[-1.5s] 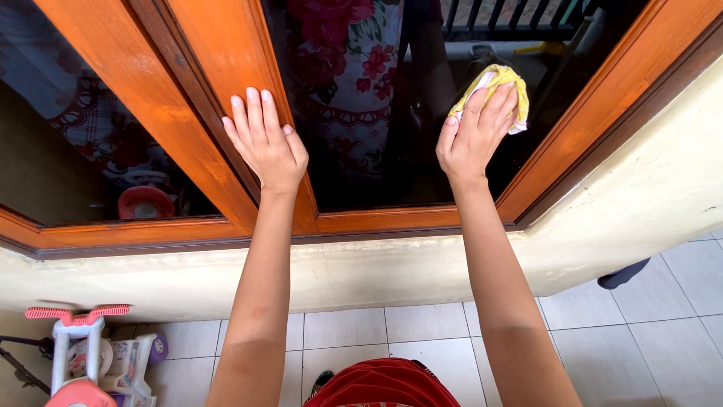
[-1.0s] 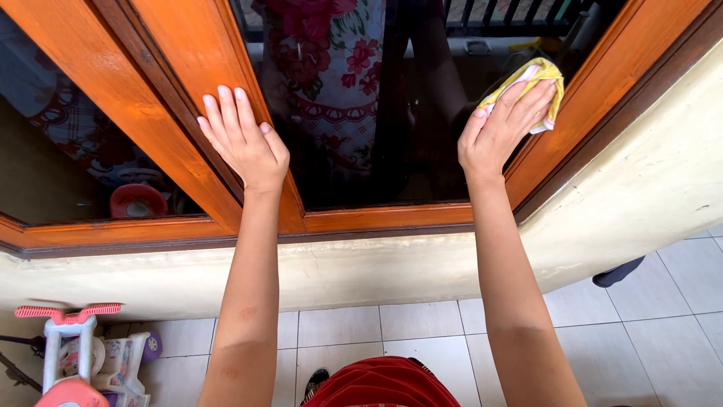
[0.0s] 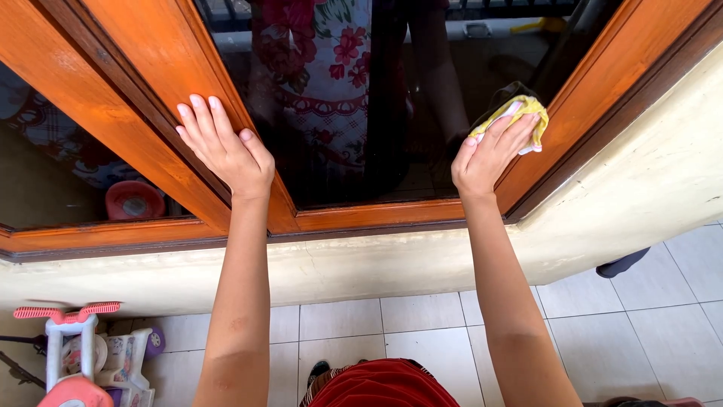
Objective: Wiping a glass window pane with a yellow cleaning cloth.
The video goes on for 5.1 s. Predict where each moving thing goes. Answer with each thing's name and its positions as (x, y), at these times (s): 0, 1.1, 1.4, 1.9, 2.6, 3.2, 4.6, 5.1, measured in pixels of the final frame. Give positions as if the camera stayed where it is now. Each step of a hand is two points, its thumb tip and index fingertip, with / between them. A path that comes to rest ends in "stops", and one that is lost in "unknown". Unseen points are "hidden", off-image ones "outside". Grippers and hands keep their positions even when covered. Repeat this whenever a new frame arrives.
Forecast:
yellow and white cleaning cloth: (516, 120) (483, 125) (464, 126) (430, 130) (371, 135) (315, 145) (297, 166) (300, 163)
left hand: (238, 128)/(211, 97) (247, 134)/(219, 104) (246, 137)/(220, 107) (246, 144)/(220, 113) (242, 152)/(220, 120) (239, 161)/(222, 130) (268, 180)/(251, 157) (270, 180)/(251, 158)
right hand: (476, 135)/(514, 109) (444, 142)/(470, 114) (425, 146)/(448, 118) (391, 151)/(411, 123) (334, 161)/(349, 130) (287, 173)/(289, 141) (271, 183)/(270, 162) (277, 183)/(276, 162)

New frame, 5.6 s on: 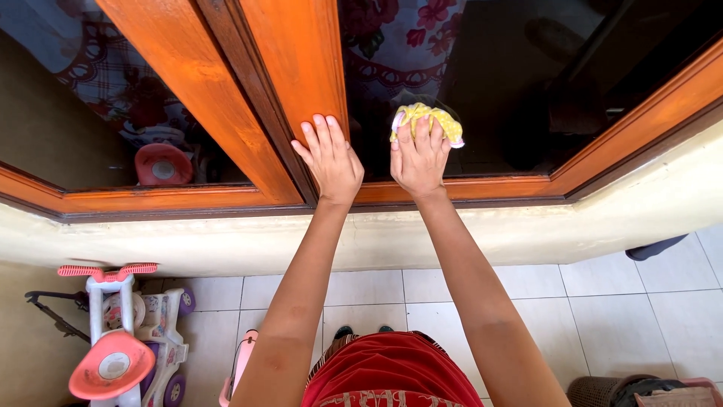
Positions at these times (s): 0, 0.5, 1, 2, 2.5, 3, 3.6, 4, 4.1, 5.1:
yellow and white cleaning cloth: (427, 122) (479, 117) (530, 111) (609, 109) (602, 118) (578, 133) (563, 127) (543, 126) (537, 126) (477, 122)
left hand: (344, 142)/(329, 117) (347, 137)/(332, 112) (355, 131)/(340, 105) (362, 130)/(347, 104) (371, 132)/(351, 108) (379, 133)/(356, 110) (390, 137)/(360, 112) (386, 140)/(359, 111) (386, 140)/(358, 111) (371, 150)/(358, 118)
right hand: (396, 141)/(405, 117) (445, 133)/(459, 108) (494, 126)/(514, 104) (569, 119)/(609, 96) (564, 128)/(601, 106) (543, 142)/(577, 123) (528, 138)/(558, 117) (508, 137)/(532, 115) (501, 137)/(524, 115) (442, 136)/(457, 115)

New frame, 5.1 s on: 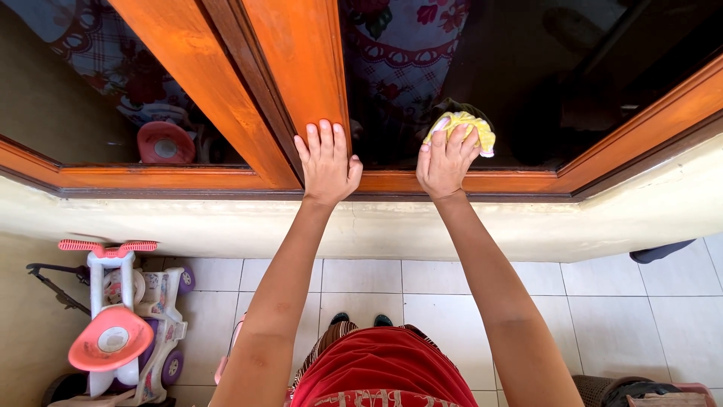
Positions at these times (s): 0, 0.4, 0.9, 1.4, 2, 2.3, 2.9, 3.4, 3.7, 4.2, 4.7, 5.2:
yellow and white cleaning cloth: (463, 131) (427, 131) (390, 131) (367, 128) (365, 141) (366, 147) (347, 145) (338, 138) (338, 153) (344, 160) (406, 159) (356, 152)
left hand: (350, 156)/(335, 122) (344, 158)/(333, 127) (335, 161)/(330, 132) (329, 160)/(326, 133) (328, 159)/(324, 132) (329, 163)/(327, 134) (324, 163)/(322, 133) (323, 164)/(322, 133) (325, 164)/(321, 135) (325, 166)/(319, 134) (317, 165)/(309, 133) (319, 170)/(311, 136)
right hand: (426, 145)/(442, 123) (392, 145)/(403, 126) (357, 145)/(367, 122) (340, 144)/(339, 119) (337, 156)/(339, 135) (340, 162)/(342, 141) (345, 151)/(335, 146) (338, 143)/(334, 137) (336, 157)/(334, 156) (350, 165)/(344, 162) (411, 162)/(407, 154) (352, 162)/(353, 152)

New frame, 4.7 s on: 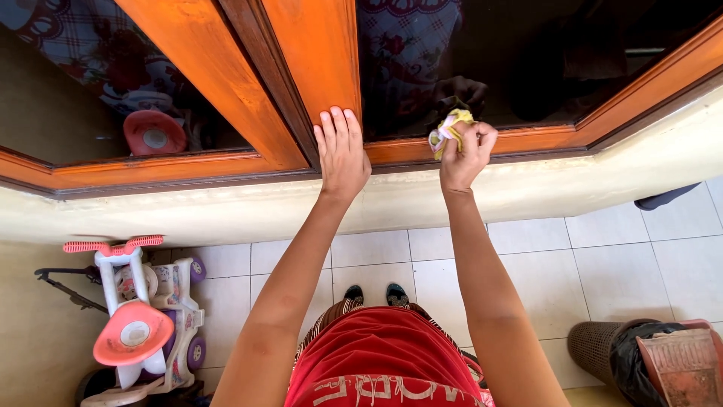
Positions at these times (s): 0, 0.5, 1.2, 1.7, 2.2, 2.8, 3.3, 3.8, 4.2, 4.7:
yellow and white cleaning cloth: (451, 130) (400, 127) (416, 124) (455, 122) (493, 124) (529, 128) (573, 126) (582, 129) (581, 126) (545, 125)
left hand: (353, 144)/(347, 110) (357, 149)/(350, 113) (363, 147)/(352, 110) (389, 150)/(352, 113) (402, 147)/(354, 115) (422, 137)/(359, 121) (424, 137)/(360, 123) (422, 139)/(367, 121) (409, 147)/(374, 117) (400, 154)/(373, 118)
right hand: (455, 134)/(453, 125) (395, 138)/(398, 127) (407, 135)/(405, 122) (449, 135)/(448, 121) (484, 134)/(487, 121) (520, 135)/(528, 121) (568, 136)/(582, 119) (579, 133)/(591, 122) (574, 135)/(585, 120) (537, 131)/(546, 119)

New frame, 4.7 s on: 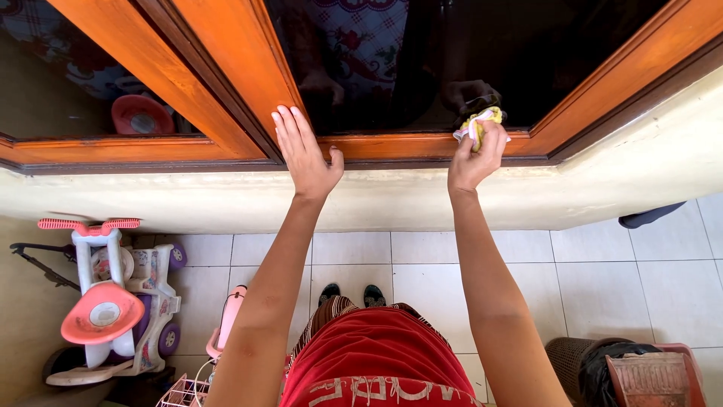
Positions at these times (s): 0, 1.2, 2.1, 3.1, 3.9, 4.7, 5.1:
yellow and white cleaning cloth: (480, 124) (355, 130) (322, 103) (378, 111) (460, 107) (523, 105) (532, 101)
left hand: (329, 148)/(292, 107) (307, 159)/(298, 116) (295, 156)/(291, 115) (307, 134)/(284, 96) (316, 120)/(281, 89) (320, 112)/(284, 83) (324, 114)/(286, 82)
right hand: (473, 131)/(480, 119) (348, 137)/(345, 127) (314, 114)/(309, 100) (338, 118)/(362, 99) (413, 113)/(456, 100) (472, 109)/(525, 100) (479, 104)/(535, 96)

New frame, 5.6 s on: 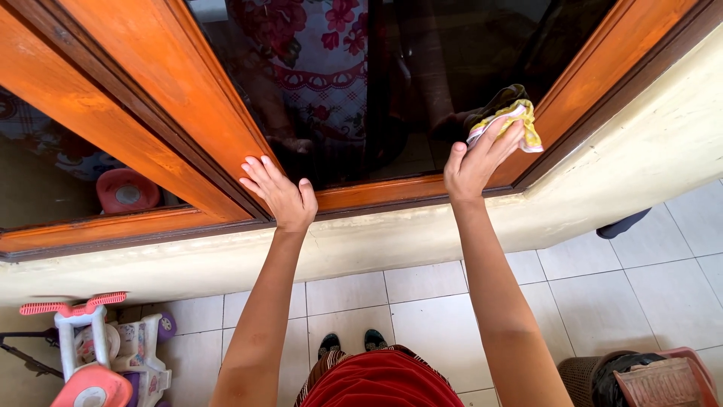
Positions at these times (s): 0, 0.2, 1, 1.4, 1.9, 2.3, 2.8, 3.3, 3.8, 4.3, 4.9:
yellow and white cleaning cloth: (508, 124) (513, 124) (476, 128) (425, 129) (381, 126) (334, 131) (286, 142) (273, 148) (268, 146) (250, 120) (256, 120)
left hand: (301, 179)/(260, 157) (301, 178)/(262, 157) (300, 179)/(265, 157) (261, 166)/(235, 142) (251, 162)/(225, 134) (245, 166)/(217, 136) (248, 170)/(219, 135) (257, 172)/(229, 138) (252, 179)/(222, 144) (238, 174)/(206, 137) (232, 158)/(195, 119)
right hand: (462, 140)/(507, 113) (471, 138)/(511, 109) (428, 139)/(471, 116) (380, 142)/(415, 116) (335, 143)/(363, 116) (294, 150)/(313, 125) (253, 164)/(258, 136) (249, 173)/(246, 144) (242, 167)/(239, 141) (224, 144)/(218, 117) (227, 142)/(224, 114)

